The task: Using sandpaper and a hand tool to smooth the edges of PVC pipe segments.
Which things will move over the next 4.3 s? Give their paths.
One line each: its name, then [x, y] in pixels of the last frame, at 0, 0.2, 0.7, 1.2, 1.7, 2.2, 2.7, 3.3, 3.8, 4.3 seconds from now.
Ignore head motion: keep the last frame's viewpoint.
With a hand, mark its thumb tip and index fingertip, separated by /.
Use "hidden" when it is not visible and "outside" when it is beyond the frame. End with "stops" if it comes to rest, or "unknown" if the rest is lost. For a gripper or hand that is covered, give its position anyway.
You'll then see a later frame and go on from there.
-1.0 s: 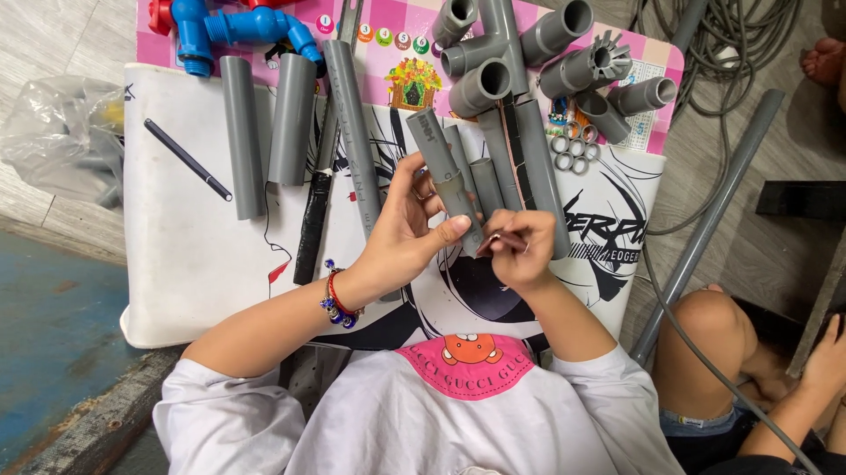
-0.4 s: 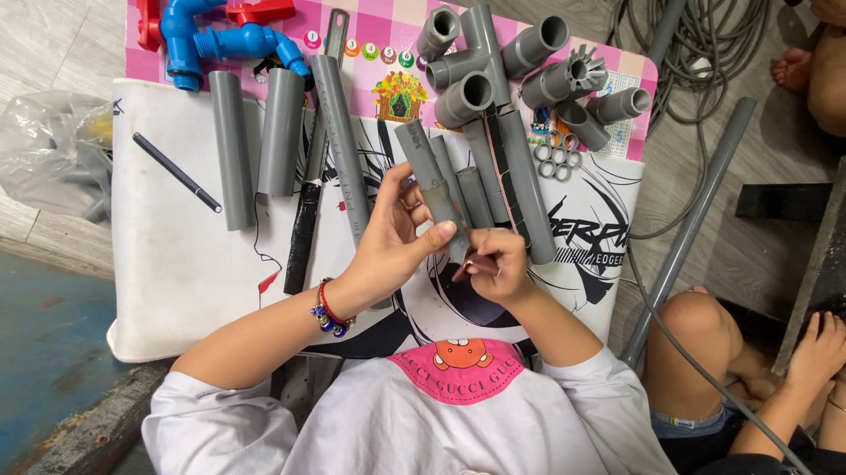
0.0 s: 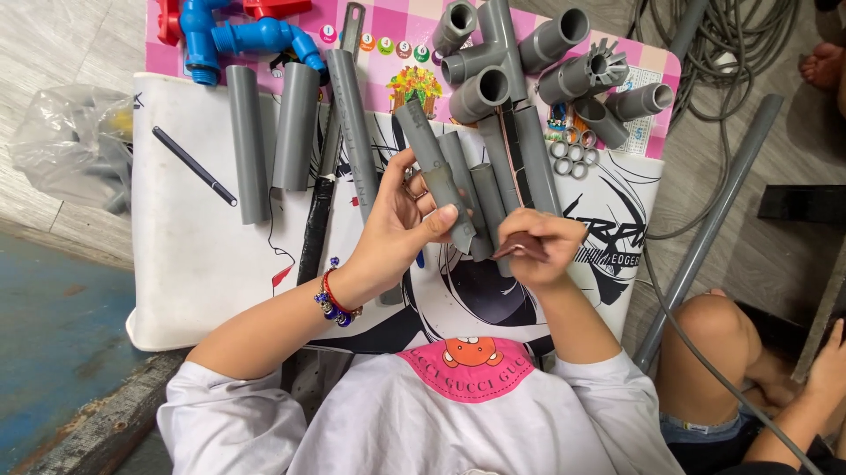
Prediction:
short gray PVC pipe with a pointed end: [436, 173] [445, 177] [451, 182] [455, 181] [454, 181] [456, 182] [459, 182] [466, 181] [462, 185] [405, 164]
folded reddish-brown sandpaper: [521, 245] [482, 262] [495, 239] [496, 242] [493, 242] [499, 235] [490, 238] [482, 247] [628, 196] [468, 279]
left hand: [453, 207]/[437, 152] [457, 213]/[440, 153] [464, 216]/[442, 155] [467, 218]/[445, 157] [468, 217]/[446, 161] [467, 219]/[448, 165] [466, 218]/[449, 165] [469, 218]/[454, 167] [461, 229]/[455, 173] [443, 189]/[410, 147]
right hand: [506, 254]/[525, 235] [470, 250]/[468, 243] [487, 239]/[477, 242] [490, 242]/[480, 243] [489, 239]/[478, 242] [492, 235]/[484, 231] [483, 231]/[478, 235] [469, 240]/[466, 241] [608, 185]/[629, 195] [463, 293]/[453, 266]

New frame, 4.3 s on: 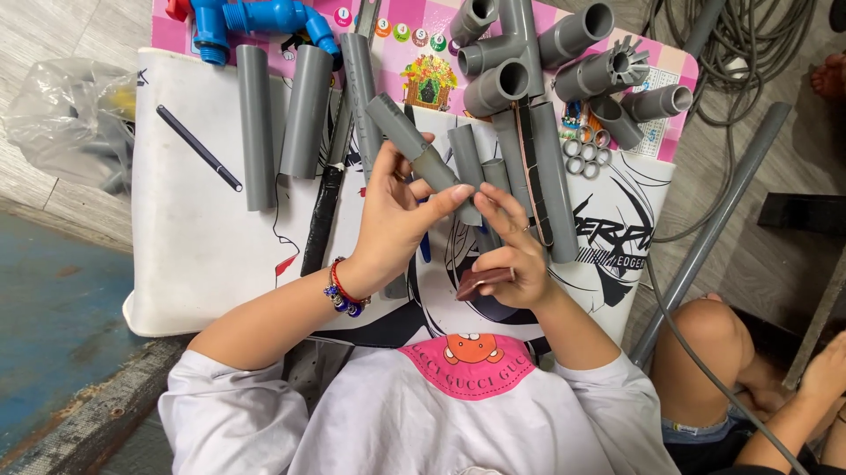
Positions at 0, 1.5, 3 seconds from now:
short gray PVC pipe with a pointed end: [426, 158] [403, 214] [458, 265]
folded reddish-brown sandpaper: [484, 280] [480, 297] [546, 251]
left hand: [464, 186]/[431, 141] [471, 208]/[417, 193] [489, 222]/[493, 236]
right hand: [479, 294]/[468, 265] [477, 320]/[454, 287] [564, 232]/[528, 232]

